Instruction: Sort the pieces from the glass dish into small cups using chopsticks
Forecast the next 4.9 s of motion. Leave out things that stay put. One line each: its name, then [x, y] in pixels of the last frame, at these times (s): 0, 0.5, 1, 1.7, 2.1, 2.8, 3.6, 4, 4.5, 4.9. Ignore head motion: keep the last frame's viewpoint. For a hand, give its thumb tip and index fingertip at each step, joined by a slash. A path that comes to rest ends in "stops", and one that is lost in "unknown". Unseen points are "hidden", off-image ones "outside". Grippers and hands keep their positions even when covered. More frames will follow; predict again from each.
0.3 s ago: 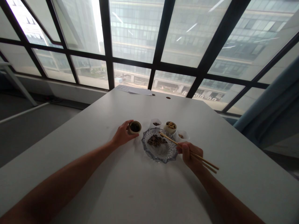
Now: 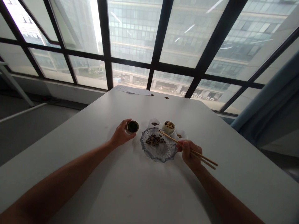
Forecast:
pair of wooden chopsticks: [188, 149] [191, 141] [184, 140] [182, 141] [164, 138] [163, 142] [183, 144] [185, 143] [189, 143] [188, 144]
right hand: [184, 141]/[178, 143] [196, 133]/[186, 138] [187, 131]/[182, 139] [186, 131]/[181, 139] [157, 132]/[154, 138] [157, 136]/[156, 143] [177, 136]/[173, 143] [189, 135]/[181, 141] [194, 137]/[185, 141] [192, 136]/[183, 141]

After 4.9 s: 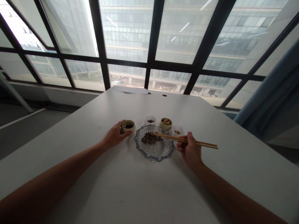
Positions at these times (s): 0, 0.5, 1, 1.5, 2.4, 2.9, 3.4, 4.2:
pair of wooden chopsticks: [186, 140] [187, 148] [184, 143] [183, 152] [186, 139] [187, 140] [182, 135] [178, 151]
left hand: [131, 131]/[127, 121] [131, 131]/[128, 121] [132, 131]/[127, 121] [131, 131]/[127, 120] [151, 123]/[147, 110] [153, 123]/[154, 108] [157, 125]/[157, 111] [141, 120]/[138, 115]
right hand: [189, 131]/[180, 138] [181, 141]/[174, 144] [180, 135]/[173, 140] [177, 148]/[170, 146] [185, 134]/[177, 135] [185, 135]/[177, 135] [179, 132]/[174, 130] [166, 141]/[174, 151]

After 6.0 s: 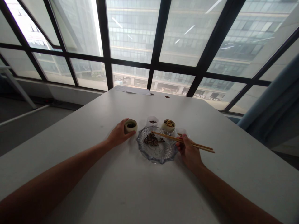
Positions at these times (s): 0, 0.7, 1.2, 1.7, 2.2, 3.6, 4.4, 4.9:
pair of wooden chopsticks: [183, 141] [186, 150] [191, 144] [192, 143] [187, 139] [186, 152] [189, 145] [185, 141]
small translucent plastic cup: [152, 121] [152, 121] [152, 121] [156, 120] [159, 121] [153, 121] stops
left hand: [135, 131]/[129, 119] [135, 131]/[129, 119] [151, 123]/[146, 110] [155, 125]/[157, 110] [159, 127]/[160, 112] [133, 129]/[127, 119] stops
right hand: [183, 134]/[177, 138] [180, 144]/[174, 144] [192, 137]/[181, 138] [193, 136]/[182, 136] [185, 134]/[177, 133] [176, 143]/[171, 147] [186, 136]/[177, 141] [189, 133]/[181, 139]

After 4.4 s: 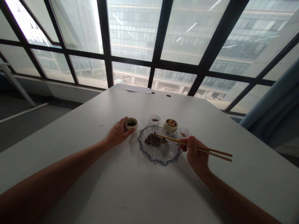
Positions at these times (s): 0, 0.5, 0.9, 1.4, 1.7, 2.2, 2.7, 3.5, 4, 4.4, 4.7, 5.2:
pair of wooden chopsticks: [193, 146] [188, 142] [187, 142] [193, 155] [191, 152] [194, 145] [160, 130] [184, 146] [191, 141] [195, 146] [201, 149] [202, 163]
right hand: [190, 136]/[180, 141] [193, 133]/[184, 140] [193, 133]/[184, 140] [187, 147]/[177, 148] [187, 145]/[177, 146] [193, 137]/[181, 140] [149, 125]/[148, 130] [172, 139]/[171, 150] [184, 131]/[179, 139] [196, 137]/[187, 141] [205, 140]/[192, 144] [197, 158]/[185, 152]

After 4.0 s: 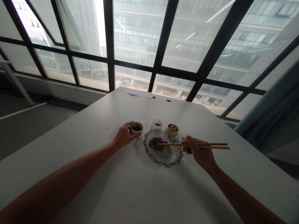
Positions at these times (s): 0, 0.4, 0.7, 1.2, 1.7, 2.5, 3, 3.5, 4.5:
pair of wooden chopsticks: [192, 146] [195, 150] [201, 153] [202, 165] [197, 177] [199, 151] [203, 150] [195, 135] [192, 149]
small green ceramic cup: [137, 129] [138, 128] [139, 128] [139, 129] [140, 129] [145, 126] stops
small translucent plastic cup: [157, 124] [157, 124] [157, 124] [157, 124] [157, 124] [157, 124] [158, 123] [162, 121] [158, 124]
left hand: [141, 133]/[135, 122] [140, 132]/[134, 122] [139, 132]/[134, 122] [139, 132]/[134, 122] [138, 132]/[134, 121] [147, 124]/[142, 115] [159, 127]/[159, 113] [161, 127]/[165, 113] [159, 125]/[156, 116]
right hand: [187, 136]/[181, 144] [196, 141]/[188, 145] [205, 144]/[192, 148] [199, 161]/[188, 156] [186, 181]/[178, 167] [200, 145]/[188, 145] [205, 143]/[192, 143] [192, 128]/[183, 130] [183, 142]/[181, 150]

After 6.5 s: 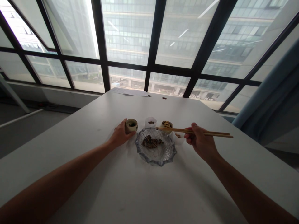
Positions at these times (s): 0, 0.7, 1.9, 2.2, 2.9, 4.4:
pair of wooden chopsticks: [194, 132] [178, 126] [179, 146] [181, 145] [184, 157] [181, 141]
right hand: [192, 123]/[186, 130] [178, 118]/[173, 125] [167, 140]/[168, 150] [170, 138]/[167, 149] [165, 151]/[173, 163] [171, 134]/[171, 143]

